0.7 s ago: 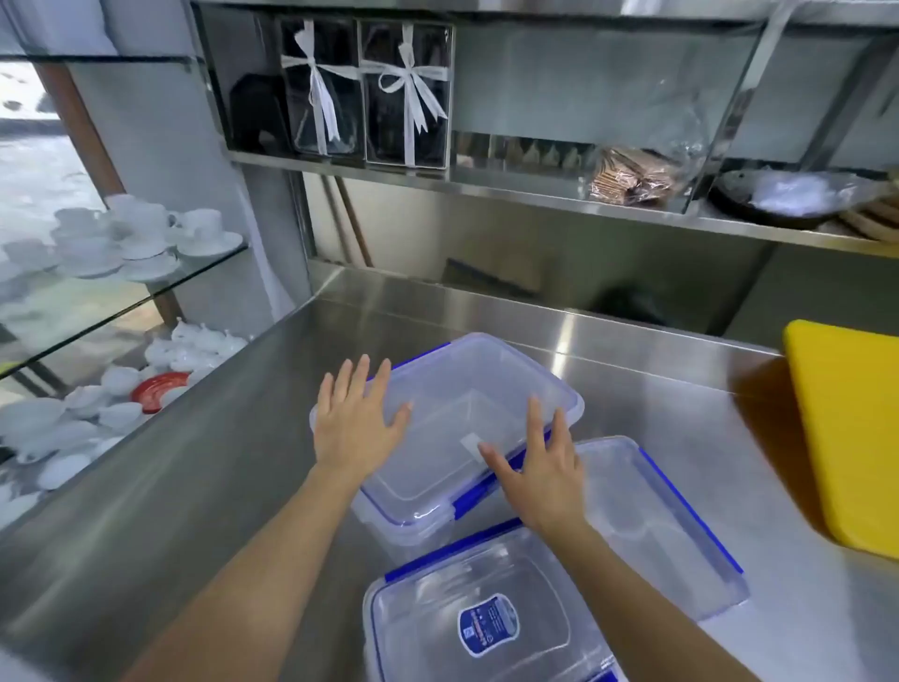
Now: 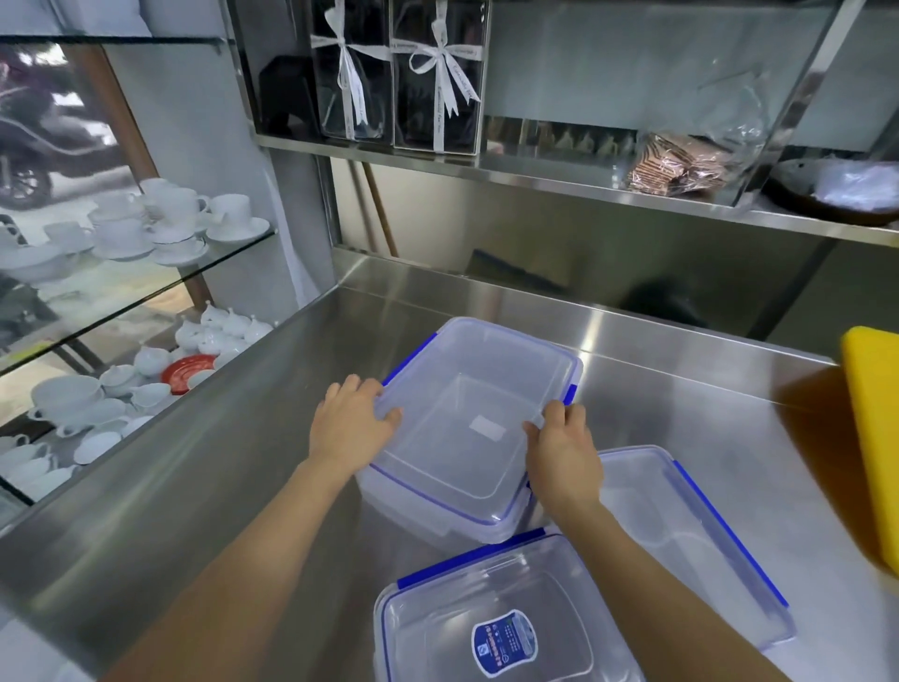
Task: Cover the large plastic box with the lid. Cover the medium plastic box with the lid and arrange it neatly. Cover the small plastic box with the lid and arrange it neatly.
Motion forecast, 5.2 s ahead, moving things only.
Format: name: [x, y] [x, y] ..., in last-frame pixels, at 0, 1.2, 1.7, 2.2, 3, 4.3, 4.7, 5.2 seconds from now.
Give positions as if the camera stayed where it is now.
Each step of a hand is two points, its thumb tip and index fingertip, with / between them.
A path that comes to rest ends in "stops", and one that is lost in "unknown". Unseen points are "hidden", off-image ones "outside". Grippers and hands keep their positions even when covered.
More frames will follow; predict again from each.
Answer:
large clear plastic box with blue-clip lid: [466, 422] [476, 346] stops
small clear plastic box with blue-clip lid: [681, 548] [681, 548] [681, 548] [657, 552] [643, 488] [626, 377] stops
left hand: [396, 402]/[377, 387] [454, 389]/[432, 355] [466, 400]/[450, 369] [618, 532]/[584, 518] [641, 536]/[619, 504] [621, 455]/[610, 395] [547, 525]/[524, 491] [517, 614]/[505, 575]
right hand: [528, 420]/[547, 408] [511, 407]/[528, 378] [544, 417]/[577, 373] [684, 603]/[672, 487] [665, 589]/[678, 473] [641, 424]/[661, 394] [585, 481]/[588, 459] [538, 566]/[537, 531]

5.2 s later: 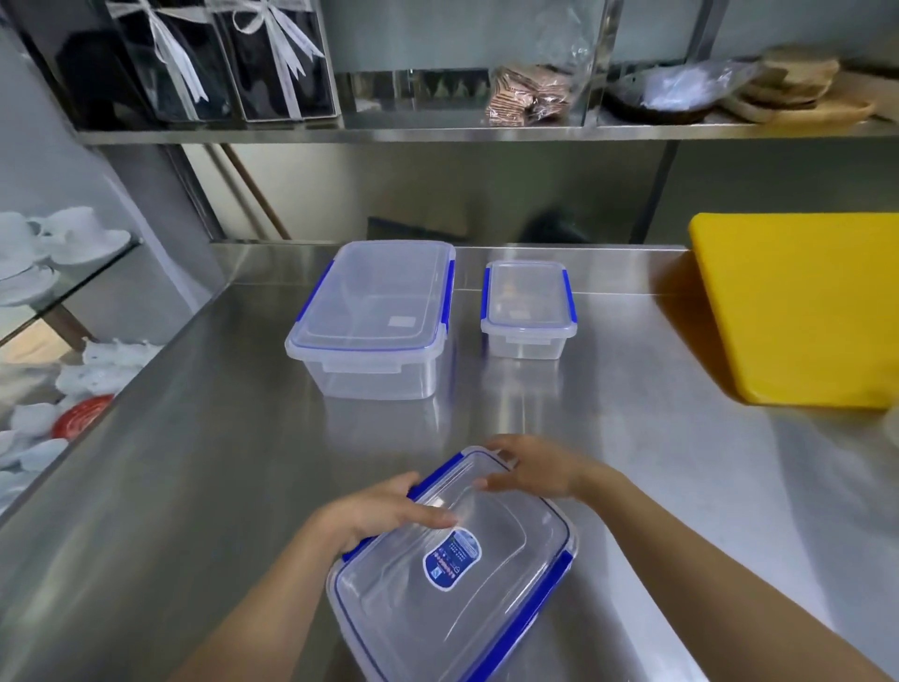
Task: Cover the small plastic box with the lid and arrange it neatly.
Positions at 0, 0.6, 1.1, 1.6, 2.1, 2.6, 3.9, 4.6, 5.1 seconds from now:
medium clear lidded box with blue label: [451, 565] [533, 476] [625, 423] [642, 373] [641, 321] [640, 308] [664, 305] stops
left hand: [458, 525]/[447, 499] [515, 437]/[496, 449] [617, 433]/[592, 392] [645, 417]/[625, 362] [628, 365]/[623, 316] [635, 351]/[621, 306] [530, 310]/[493, 289] [435, 304]/[407, 281] [419, 301]/[393, 279]
right hand: [470, 481]/[467, 454] [563, 444]/[592, 412] [668, 397]/[697, 401] [653, 355]/[673, 342] [654, 354]/[642, 317] [651, 341]/[643, 306] [551, 325]/[564, 298] [425, 314]/[442, 302] [410, 301]/[430, 297]

